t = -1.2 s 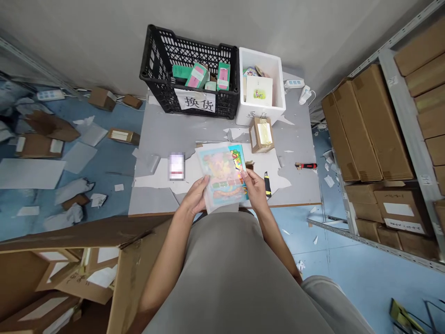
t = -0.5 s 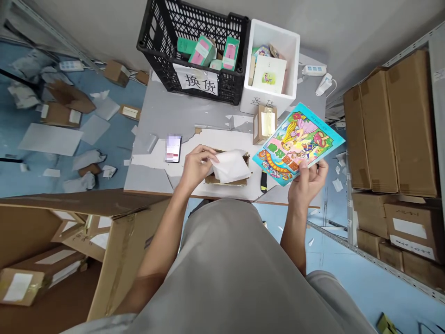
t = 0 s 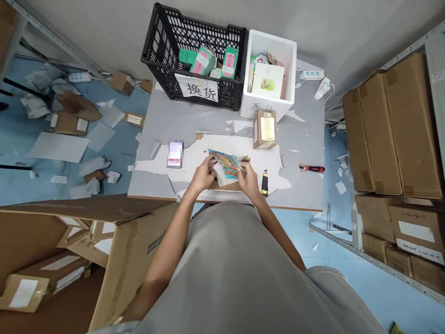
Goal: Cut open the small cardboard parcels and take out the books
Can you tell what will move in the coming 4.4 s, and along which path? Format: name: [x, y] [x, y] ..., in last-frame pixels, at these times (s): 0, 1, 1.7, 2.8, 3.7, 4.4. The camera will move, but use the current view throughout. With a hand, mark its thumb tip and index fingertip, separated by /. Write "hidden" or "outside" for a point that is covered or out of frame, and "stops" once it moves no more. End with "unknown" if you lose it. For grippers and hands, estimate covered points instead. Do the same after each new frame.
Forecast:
colorful turquoise children's book: [227, 165] [229, 156] [241, 152] [238, 149] [230, 168] [280, 67]
left hand: [217, 173]/[216, 156] [209, 140]/[215, 138] [211, 148]/[210, 146] [220, 156]/[218, 147] [217, 174]/[218, 162] [229, 90]/[228, 75]
right hand: [238, 168]/[236, 166] [248, 165]/[262, 151] [246, 161]/[246, 159] [249, 153]/[247, 157] [244, 175]/[242, 171] [286, 97]/[286, 93]

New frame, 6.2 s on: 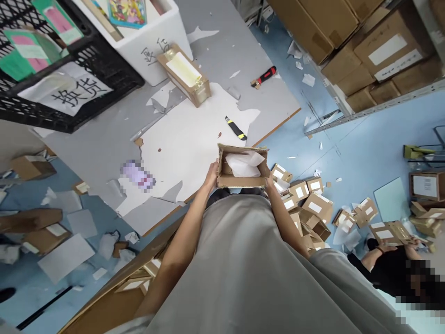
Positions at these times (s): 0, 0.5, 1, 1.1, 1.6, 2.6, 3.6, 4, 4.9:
translucent white book sleeve: [244, 164] [328, 156] hidden hidden hidden hidden hidden hidden hidden
open small cardboard box: [242, 167] [316, 161] hidden hidden hidden hidden hidden hidden hidden
taped cardboard parcel with white labels: [184, 74] [184, 74] [184, 74] [184, 74] [184, 74] [183, 74] [199, 146] [196, 142] [189, 148]
left hand: [222, 156]/[227, 162] [294, 158]/[293, 162] [257, 163]/[257, 157] [242, 165]/[239, 161] [190, 187]/[190, 183] [175, 151]/[178, 150] [195, 169]/[179, 164] [188, 162]/[180, 155] [178, 167]/[181, 165]

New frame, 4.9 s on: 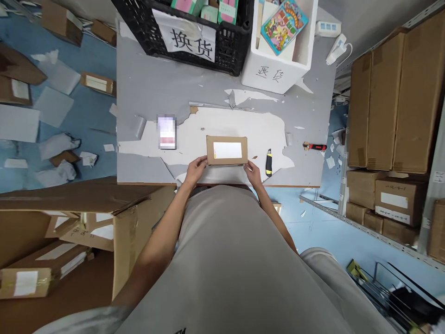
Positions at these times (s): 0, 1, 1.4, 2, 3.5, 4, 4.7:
taped cardboard parcel with white labels: [227, 150] [223, 154] [225, 156] [229, 151] [232, 156] stops
black and yellow utility knife: [268, 163] [268, 163] [268, 163] [268, 163] [269, 160] [259, 153] [228, 157]
left hand: [208, 159]/[209, 156] [207, 167]/[206, 155] [207, 160]/[205, 158] [214, 163]/[212, 159] [214, 161]/[213, 156] [217, 161]/[217, 154] [219, 159]/[218, 154]
right hand: [243, 163]/[242, 159] [238, 164]/[239, 155] [240, 159]/[239, 157] [243, 161]/[243, 160] [267, 164]/[272, 155] [258, 145]/[254, 147] [224, 160]/[227, 157]

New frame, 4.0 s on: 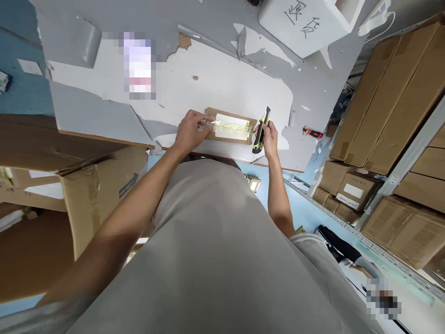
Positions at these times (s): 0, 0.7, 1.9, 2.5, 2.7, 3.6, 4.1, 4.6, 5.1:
taped cardboard parcel with white labels: [230, 127] [229, 128] [231, 131] [227, 130] [223, 127] [204, 126] [202, 126] stops
black and yellow utility knife: [261, 130] [226, 127] [268, 141] [260, 138] [254, 139] [243, 136] [234, 142] [234, 140] [230, 135]
left hand: [211, 128]/[211, 120] [214, 127]/[213, 120] [210, 130]/[212, 122] [208, 129]/[208, 122] [206, 127]/[203, 120] [189, 125]/[183, 118] [225, 136]/[226, 124] stops
right hand: [264, 120]/[257, 121] [222, 130]/[224, 126] [262, 142]/[257, 145] [257, 141]/[255, 137] [250, 137]/[247, 135] [241, 129]/[236, 134] [233, 143]/[230, 133] [232, 140]/[231, 130] [227, 135]/[228, 127]

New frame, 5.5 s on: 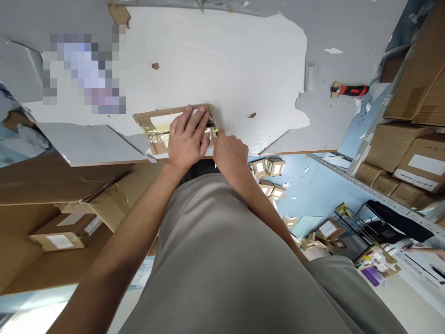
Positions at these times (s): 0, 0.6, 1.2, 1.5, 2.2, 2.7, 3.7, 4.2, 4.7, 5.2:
taped cardboard parcel with white labels: [175, 130] [182, 129] [183, 130] [206, 127] [198, 131] [195, 128] [197, 125] [185, 132] [206, 131] [211, 128]
black and yellow utility knife: [219, 136] [233, 137] [245, 138] [249, 135] [244, 143] [232, 141] [235, 153] [230, 132] [244, 128] [219, 142]
left hand: [212, 137]/[211, 120] [213, 137]/[215, 122] [221, 154]/[211, 135] [211, 156]/[202, 131] [225, 140]/[225, 110] [224, 139]/[224, 111] [218, 138]/[220, 112] [178, 147]/[171, 122] [183, 142]/[176, 128] [192, 139]/[181, 119]

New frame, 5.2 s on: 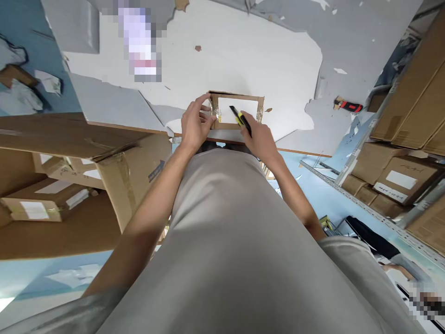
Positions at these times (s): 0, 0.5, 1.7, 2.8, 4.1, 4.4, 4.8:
taped cardboard parcel with white labels: [236, 110] [236, 112] [236, 113] [235, 110] [234, 114] [227, 113] [223, 113]
black and yellow utility knife: [243, 122] [226, 131] [223, 131] [258, 116] hidden [264, 120] [258, 123]
left hand: [218, 115]/[211, 97] [217, 117]/[217, 104] [216, 116]/[218, 109] [215, 105]/[211, 101] [229, 108]/[225, 98] [231, 105]/[217, 91] [227, 112]/[211, 94]
right hand: [239, 124]/[238, 113] [216, 124]/[214, 128] [224, 140]/[225, 135] [238, 112]/[241, 122] unknown

